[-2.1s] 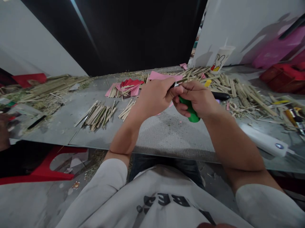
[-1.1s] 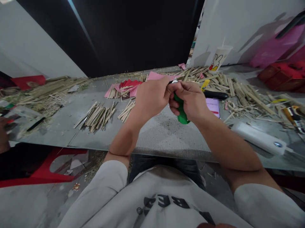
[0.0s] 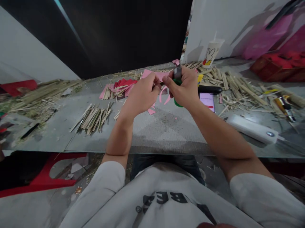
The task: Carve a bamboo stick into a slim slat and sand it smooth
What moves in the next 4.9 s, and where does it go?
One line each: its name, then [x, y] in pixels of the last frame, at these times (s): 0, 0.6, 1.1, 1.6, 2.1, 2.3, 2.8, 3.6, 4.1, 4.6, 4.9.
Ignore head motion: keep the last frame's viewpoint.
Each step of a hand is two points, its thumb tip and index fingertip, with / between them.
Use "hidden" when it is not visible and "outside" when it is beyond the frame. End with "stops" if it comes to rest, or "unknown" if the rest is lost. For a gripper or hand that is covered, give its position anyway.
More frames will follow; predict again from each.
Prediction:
green-handled utility knife: [181, 86] [180, 89] [180, 92] [180, 100] [179, 90] [172, 97] [173, 101] [176, 102] [176, 102] [172, 100] [175, 102]
green bamboo slat: [161, 84] [161, 82] [161, 75] [164, 81] [169, 77] [162, 74] [163, 80] [166, 85] [165, 85] [163, 81] [166, 85]
left hand: [156, 86]/[159, 87] [157, 88]/[157, 89] [155, 85]/[161, 81] [165, 95]/[164, 87] [163, 86]/[160, 84] [159, 84]/[158, 82] [160, 92]/[160, 87] [177, 96]/[163, 91] [179, 97]/[162, 91] [177, 90]/[160, 87] [176, 97]/[161, 90]

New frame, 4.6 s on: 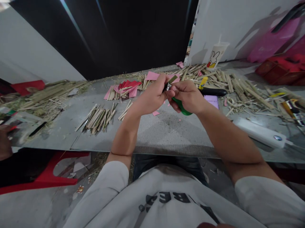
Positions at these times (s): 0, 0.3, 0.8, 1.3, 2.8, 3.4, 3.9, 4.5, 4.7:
green-handled utility knife: [178, 102] [181, 104] [179, 105] [178, 103] [187, 102] [180, 103] [182, 102] [183, 102] [180, 104]
green bamboo slat: [170, 83] [172, 88] [170, 88] [168, 85] [177, 86] [170, 85] [171, 82] [171, 82] [169, 86]
left hand: [183, 92]/[165, 89] [182, 99]/[167, 92] [182, 99]/[166, 91] [178, 94]/[165, 90] [181, 96]/[173, 90] [179, 94]/[169, 88] [179, 91]/[168, 88] [178, 92]/[166, 88] [178, 97]/[165, 90]
right hand: [163, 90]/[174, 100] [165, 96]/[177, 102] [163, 94]/[174, 102] [163, 89]/[173, 101] [169, 95]/[180, 102] [164, 89]/[176, 100] [165, 87]/[175, 99] [167, 84]/[174, 98] [163, 92]/[174, 102]

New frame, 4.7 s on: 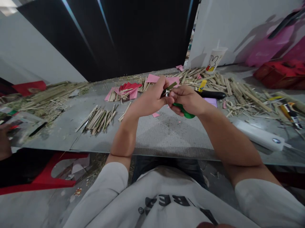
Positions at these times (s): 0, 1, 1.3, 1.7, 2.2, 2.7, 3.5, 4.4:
left hand: [178, 99]/[165, 92] [170, 94]/[166, 91] [168, 96]/[167, 92] [169, 91]/[166, 89] [173, 95]/[166, 91] [182, 90]/[167, 89] [179, 91]/[164, 90] [184, 91]/[163, 90]
right hand: [163, 94]/[174, 104] [161, 93]/[172, 100] [160, 98]/[172, 102] [162, 90]/[173, 97] [162, 98]/[172, 104] [161, 93]/[171, 102] [160, 90]/[172, 101] [162, 91]/[172, 104]

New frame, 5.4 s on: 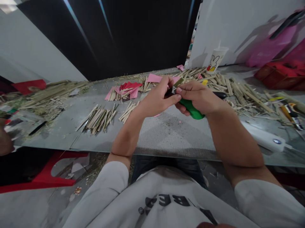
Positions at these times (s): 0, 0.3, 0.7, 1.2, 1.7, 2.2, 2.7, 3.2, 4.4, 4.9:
green bamboo slat: [175, 85] [173, 86] [173, 87] [171, 86] [171, 87] [171, 86] [172, 86] [171, 85] [169, 87] [169, 85]
left hand: [177, 95]/[170, 90] [183, 93]/[168, 91] [181, 93]/[168, 91] [182, 92]/[167, 90] [183, 92]/[166, 91] [183, 91]/[165, 90] [183, 91]/[166, 90] [182, 92]/[166, 89] [174, 89]/[168, 88] [179, 83]/[162, 88]
right hand: [170, 89]/[180, 102] [171, 88]/[178, 100] [167, 91]/[177, 102] [168, 89]/[177, 99] [168, 90]/[177, 100] [168, 91]/[177, 100] [170, 89]/[177, 99] [170, 91]/[177, 101] [167, 88]/[177, 96] [169, 79]/[178, 92]

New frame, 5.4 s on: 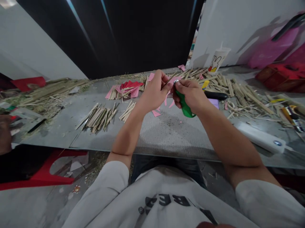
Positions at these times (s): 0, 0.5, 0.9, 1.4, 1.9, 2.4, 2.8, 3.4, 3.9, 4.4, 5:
green-handled utility knife: [182, 99] [184, 99] [187, 99] [189, 103] [187, 102] [186, 103] [185, 101] [186, 101] [187, 104] [186, 106] [184, 101]
green bamboo slat: [167, 84] [174, 79] [176, 80] [177, 86] [176, 84] [176, 85] [175, 84] [174, 84] [174, 87] [174, 88] [172, 85]
left hand: [173, 84]/[166, 84] [170, 85]/[171, 85] [172, 86]/[174, 85] [189, 98]/[173, 89] [186, 94]/[170, 89] [186, 94]/[171, 89] [185, 92]/[170, 88] [184, 94]/[170, 87] [188, 97]/[171, 90] [189, 103]/[169, 91] [187, 91]/[167, 90]
right hand: [170, 79]/[176, 92] [171, 83]/[175, 96] [173, 88]/[177, 100] [175, 92]/[184, 102] [172, 92]/[182, 100] [171, 99]/[182, 101] [169, 92]/[181, 98] [171, 91]/[180, 99] [170, 95]/[182, 102] [172, 98]/[181, 105] [172, 88]/[179, 99]

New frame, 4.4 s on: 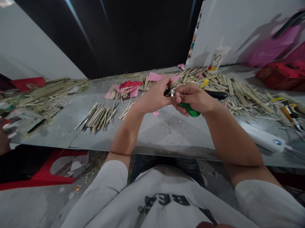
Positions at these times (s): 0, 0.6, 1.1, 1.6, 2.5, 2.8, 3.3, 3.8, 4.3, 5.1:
green-handled utility knife: [185, 105] [183, 101] [185, 104] [184, 101] [187, 104] [185, 101] [185, 103] [187, 94] [190, 91] [187, 103]
left hand: [188, 102]/[168, 90] [186, 90]/[166, 89] [188, 97]/[168, 90] [187, 90]/[169, 89] [185, 97]/[169, 90] [182, 91]/[167, 88] [180, 93]/[170, 89] [178, 88]/[172, 85] [170, 90]/[170, 86] [181, 99]/[171, 90]
right hand: [171, 97]/[180, 104] [171, 87]/[178, 98] [168, 97]/[179, 104] [168, 91]/[179, 98] [169, 96]/[180, 102] [170, 90]/[179, 98] [167, 96]/[178, 101] [180, 73]/[183, 84] [178, 73]/[183, 81] [172, 95]/[180, 103]

